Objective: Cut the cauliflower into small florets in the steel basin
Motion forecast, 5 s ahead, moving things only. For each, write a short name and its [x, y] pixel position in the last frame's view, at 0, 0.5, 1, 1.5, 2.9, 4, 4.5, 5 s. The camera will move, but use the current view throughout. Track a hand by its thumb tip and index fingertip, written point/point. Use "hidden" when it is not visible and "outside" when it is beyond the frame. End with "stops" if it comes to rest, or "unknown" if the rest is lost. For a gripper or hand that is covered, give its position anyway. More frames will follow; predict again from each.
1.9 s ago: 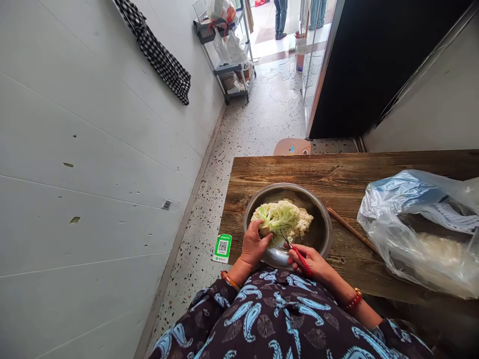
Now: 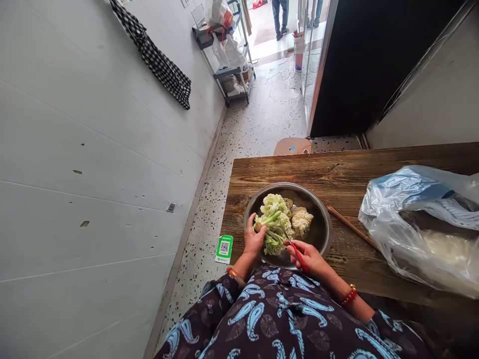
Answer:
red-handled scissors: [296, 250] [289, 252] [288, 248] [287, 250] [288, 259] hidden [288, 247] [287, 248]
cauliflower head with green stalk: [274, 221] [277, 225] [276, 222] [275, 223] [267, 218] [270, 214] stops
left hand: [266, 226]/[258, 217] [271, 232]/[267, 224] [271, 235]/[269, 227] [268, 234]/[266, 226] [261, 220]/[256, 220] [265, 219]/[260, 220] stops
right hand: [286, 246]/[283, 246] [282, 244]/[280, 253] [281, 239]/[277, 249] [281, 244]/[278, 252] [279, 256]/[278, 257] unknown

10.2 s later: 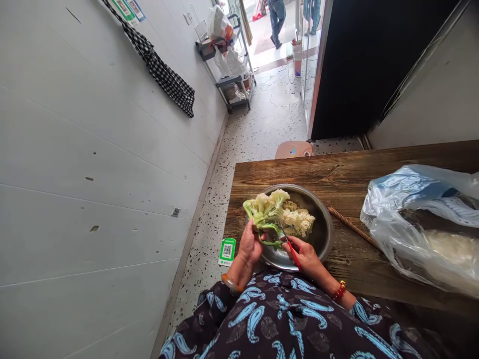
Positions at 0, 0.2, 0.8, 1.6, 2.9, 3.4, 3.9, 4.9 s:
red-handled scissors: [291, 248] [287, 247] [291, 247] [293, 255] [295, 249] [305, 239] [311, 241] [316, 227]
cauliflower head with green stalk: [266, 211] [267, 210] [273, 210] [269, 210] [274, 216] [273, 219] [279, 216] [287, 222]
left hand: [255, 216]/[258, 220] [258, 217]/[262, 220] [265, 220]/[266, 221] [261, 219]/[258, 218] [271, 231]/[267, 224] [266, 228]/[263, 223] [275, 236]/[277, 225] [277, 236]/[276, 227]
right hand: [283, 245]/[281, 245] [279, 244]/[279, 249] [283, 236]/[278, 246] [284, 254]/[286, 259] [284, 246]/[292, 257] [296, 233]/[291, 239] [302, 238]/[299, 233] [301, 228]/[307, 219]

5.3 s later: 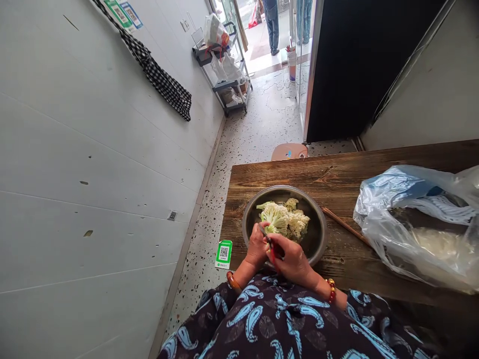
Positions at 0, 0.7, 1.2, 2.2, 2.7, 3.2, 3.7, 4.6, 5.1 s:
red-handled scissors: [272, 249] [294, 257] [295, 253] [296, 252] [295, 250] [289, 255] [301, 242] [284, 249] [282, 248]
cauliflower head with green stalk: [275, 218] [275, 217] [277, 219] [276, 221] [277, 226] [266, 222] [258, 224] [265, 219] [264, 218]
left hand: [274, 237]/[270, 227] [270, 232]/[267, 227] [276, 239]/[274, 233] [275, 244]/[275, 240] [276, 250]/[278, 245] [259, 232]/[258, 230] [254, 231]/[253, 229] [262, 242]/[261, 240] [261, 241]/[260, 240]
right hand: [271, 253]/[264, 241] [286, 255]/[283, 249] [284, 248]/[278, 247] [285, 246]/[282, 252] [283, 245]/[290, 259] [279, 251]/[276, 255] [295, 238]/[288, 238] [275, 246]/[271, 247] [271, 245]/[275, 253]

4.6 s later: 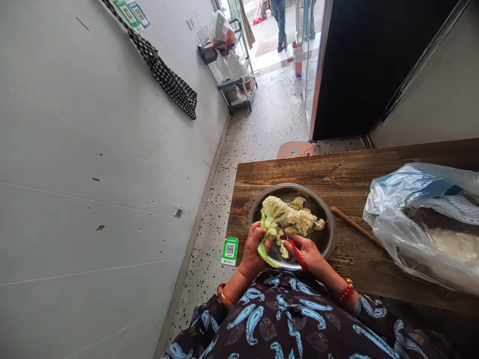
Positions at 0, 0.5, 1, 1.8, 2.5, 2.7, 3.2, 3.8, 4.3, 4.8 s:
left hand: [270, 239]/[269, 236] [269, 237]/[268, 237] [259, 225]/[261, 226] [267, 227]/[267, 229] [274, 235]/[270, 234] [274, 236]/[270, 236] [259, 225]/[260, 226] [257, 224]/[259, 218] [261, 221]/[266, 211] [263, 220]/[268, 211]
right hand: [283, 243]/[279, 244] [280, 242]/[283, 250] [282, 242]/[279, 246] [287, 238]/[287, 246] [288, 234]/[290, 244] [287, 236]/[292, 247] [289, 242]/[285, 243] [283, 245]/[280, 249] [287, 236]/[285, 245] [286, 238]/[282, 242]

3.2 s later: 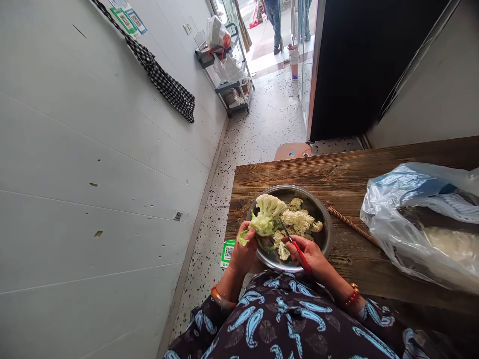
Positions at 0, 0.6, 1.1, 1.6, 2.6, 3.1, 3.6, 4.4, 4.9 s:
red-handled scissors: [295, 245] [290, 249] [292, 244] [292, 244] [298, 240] [295, 231] [302, 235] [293, 238] [297, 249]
cauliflower head with green stalk: [266, 214] [266, 214] [270, 212] [272, 211] [270, 212] [282, 214] [286, 218] [275, 219] [271, 219]
left hand: [255, 229]/[256, 230] [253, 227]/[255, 221] [258, 224]/[263, 215] [259, 223]/[265, 214] [257, 227]/[260, 225] [285, 248]/[285, 240] [270, 236]/[269, 223] [276, 228]/[274, 222] [269, 226]/[267, 221]
right hand: [285, 245]/[282, 246] [279, 248]/[277, 252] [283, 240]/[282, 249] [282, 241]/[279, 245] [289, 238]/[285, 235] [288, 230]/[286, 224] [289, 229]/[287, 217] [286, 234]/[287, 221] [287, 247]/[285, 239]

